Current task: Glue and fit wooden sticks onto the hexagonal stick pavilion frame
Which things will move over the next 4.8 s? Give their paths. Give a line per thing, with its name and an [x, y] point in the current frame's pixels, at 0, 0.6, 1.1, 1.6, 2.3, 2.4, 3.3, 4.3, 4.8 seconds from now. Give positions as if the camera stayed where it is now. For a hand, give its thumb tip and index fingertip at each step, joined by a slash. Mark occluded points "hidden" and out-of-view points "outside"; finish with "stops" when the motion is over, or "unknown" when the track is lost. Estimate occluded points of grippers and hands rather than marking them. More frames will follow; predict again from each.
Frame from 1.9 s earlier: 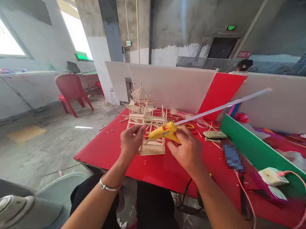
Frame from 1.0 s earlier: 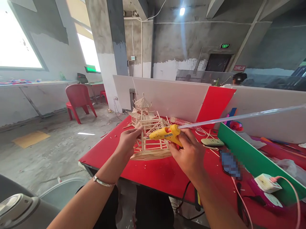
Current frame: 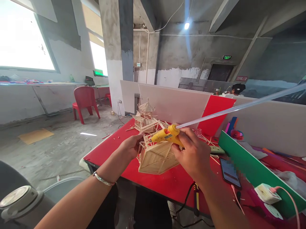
yellow hot glue gun: [169, 134] [187, 126] [187, 126] [183, 130] [180, 132] [179, 132] [179, 136] [176, 142] [170, 146]
hexagonal wooden stick pavilion frame: [156, 148] [156, 146] [154, 145] [150, 139] [145, 137] [145, 138] [145, 136] [146, 134] [145, 133]
left hand: [145, 134]/[144, 135] [140, 134]/[140, 134] [140, 134]/[140, 134] [142, 130]/[140, 134] [141, 130]/[140, 132] [140, 131]/[140, 133] [141, 131]/[142, 132] [143, 128]/[144, 130] [146, 127]/[146, 131]
right hand: [179, 140]/[175, 133] [186, 133]/[193, 126] [184, 132]/[192, 125] [187, 136]/[189, 131] [185, 137]/[186, 132] [185, 138]/[186, 133] [183, 140]/[184, 135] [181, 144]/[181, 140] [175, 146]/[173, 139]

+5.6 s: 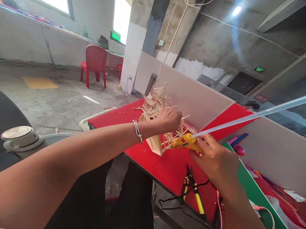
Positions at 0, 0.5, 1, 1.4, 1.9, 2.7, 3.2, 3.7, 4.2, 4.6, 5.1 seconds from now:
yellow hot glue gun: [186, 141] [204, 141] [187, 156] [177, 157] [167, 155] [166, 158] [167, 154] stops
hexagonal wooden stick pavilion frame: [161, 132] [161, 122] [143, 125] [139, 129] stops
left hand: [172, 126]/[175, 125] [165, 107]/[161, 109] [137, 127]/[134, 125] [131, 135]/[131, 133] [119, 135]/[119, 137] [115, 135]/[114, 134] [108, 135]/[111, 147] [109, 135]/[111, 133] [114, 121]/[116, 118] [122, 120]/[124, 117] [124, 126]/[122, 123]
right hand: [196, 146]/[193, 139] [198, 144]/[203, 143] [188, 162]/[183, 163] [178, 163]/[173, 163] [171, 158]/[170, 158] [170, 160]/[169, 160] [150, 159]/[151, 149] [134, 159]/[133, 150] [147, 153]/[162, 142] [141, 153]/[153, 141] [144, 147]/[157, 137]

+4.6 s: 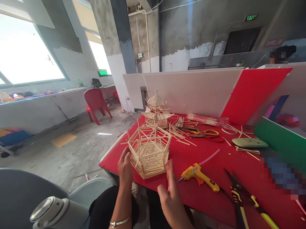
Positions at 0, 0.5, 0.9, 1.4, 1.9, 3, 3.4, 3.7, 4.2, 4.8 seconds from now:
left hand: [128, 152]/[129, 146] [132, 159]/[130, 154] [133, 161]/[131, 155] [130, 164]/[127, 157] [172, 177]/[173, 170] [137, 175]/[139, 171] [131, 160]/[129, 155] [134, 161]/[132, 156] [126, 164]/[125, 161] [131, 160]/[132, 157]
right hand: [161, 184]/[170, 161] [162, 173]/[173, 154] [163, 176]/[173, 154] [185, 164]/[198, 148] [181, 161]/[191, 145] [171, 173]/[178, 152] [168, 175]/[175, 150] [168, 169]/[175, 147] [174, 162]/[180, 155] [166, 158]/[167, 158]

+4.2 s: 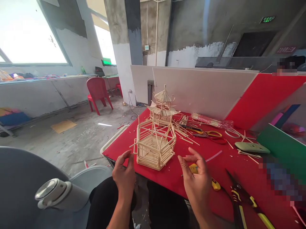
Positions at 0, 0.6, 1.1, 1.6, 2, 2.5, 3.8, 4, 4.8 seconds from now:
yellow hot glue gun: [197, 170] [197, 170] [197, 170] [197, 170] [197, 170] [197, 170] [201, 171] [207, 164] [209, 168]
left hand: [132, 154]/[130, 152] [136, 151]/[137, 149] [138, 151]/[139, 150] [140, 152]/[141, 151] [149, 160]/[150, 157] [135, 158]/[136, 157] [135, 162]/[135, 159] [135, 162]/[135, 159] [137, 164]/[138, 161]
right hand: [182, 157]/[188, 150] [172, 152]/[172, 152] [172, 147]/[172, 158] [174, 144]/[173, 154] [180, 142]/[178, 149] [196, 152]/[196, 157] [210, 179]/[207, 175] [208, 175]/[208, 171] [204, 177]/[207, 174]

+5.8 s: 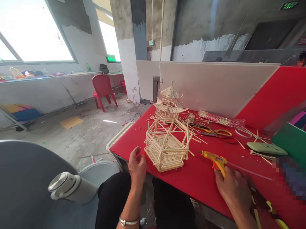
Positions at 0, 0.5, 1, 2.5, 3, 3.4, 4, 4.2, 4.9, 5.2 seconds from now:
yellow hot glue gun: [217, 160] [216, 159] [217, 158] [215, 158] [202, 150] [199, 160] [199, 150] [201, 159] [199, 150] [200, 163]
left hand: [143, 154]/[139, 147] [145, 153]/[138, 144] [143, 154]/[138, 142] [145, 165]/[143, 161] [161, 169]/[161, 166] [171, 173]/[171, 168] [172, 176]/[174, 172] [171, 175]/[174, 172] [176, 177]/[178, 175] [176, 178]/[179, 176]
right hand: [217, 169]/[222, 173] [219, 169]/[225, 165] [192, 172]/[194, 154] [219, 168]/[220, 166] [208, 164]/[208, 159] [208, 175]/[206, 167] [208, 164]/[205, 153] [212, 174]/[209, 162] [207, 163]/[206, 154] [211, 178]/[206, 166]

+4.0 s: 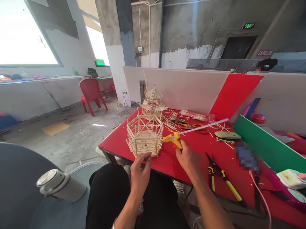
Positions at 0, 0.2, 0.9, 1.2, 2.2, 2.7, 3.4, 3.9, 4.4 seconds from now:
yellow hot glue gun: [174, 139] [175, 146] [176, 140] [175, 150] [177, 137] [173, 147] [180, 144] [171, 139] [172, 139]
right hand: [179, 149]/[178, 141] [182, 155]/[181, 147] [180, 149]/[180, 143] [182, 159]/[180, 151] [181, 147]/[181, 140] [179, 155]/[178, 147] [180, 153]/[179, 149] [174, 147]/[175, 140] [173, 144]/[176, 140]

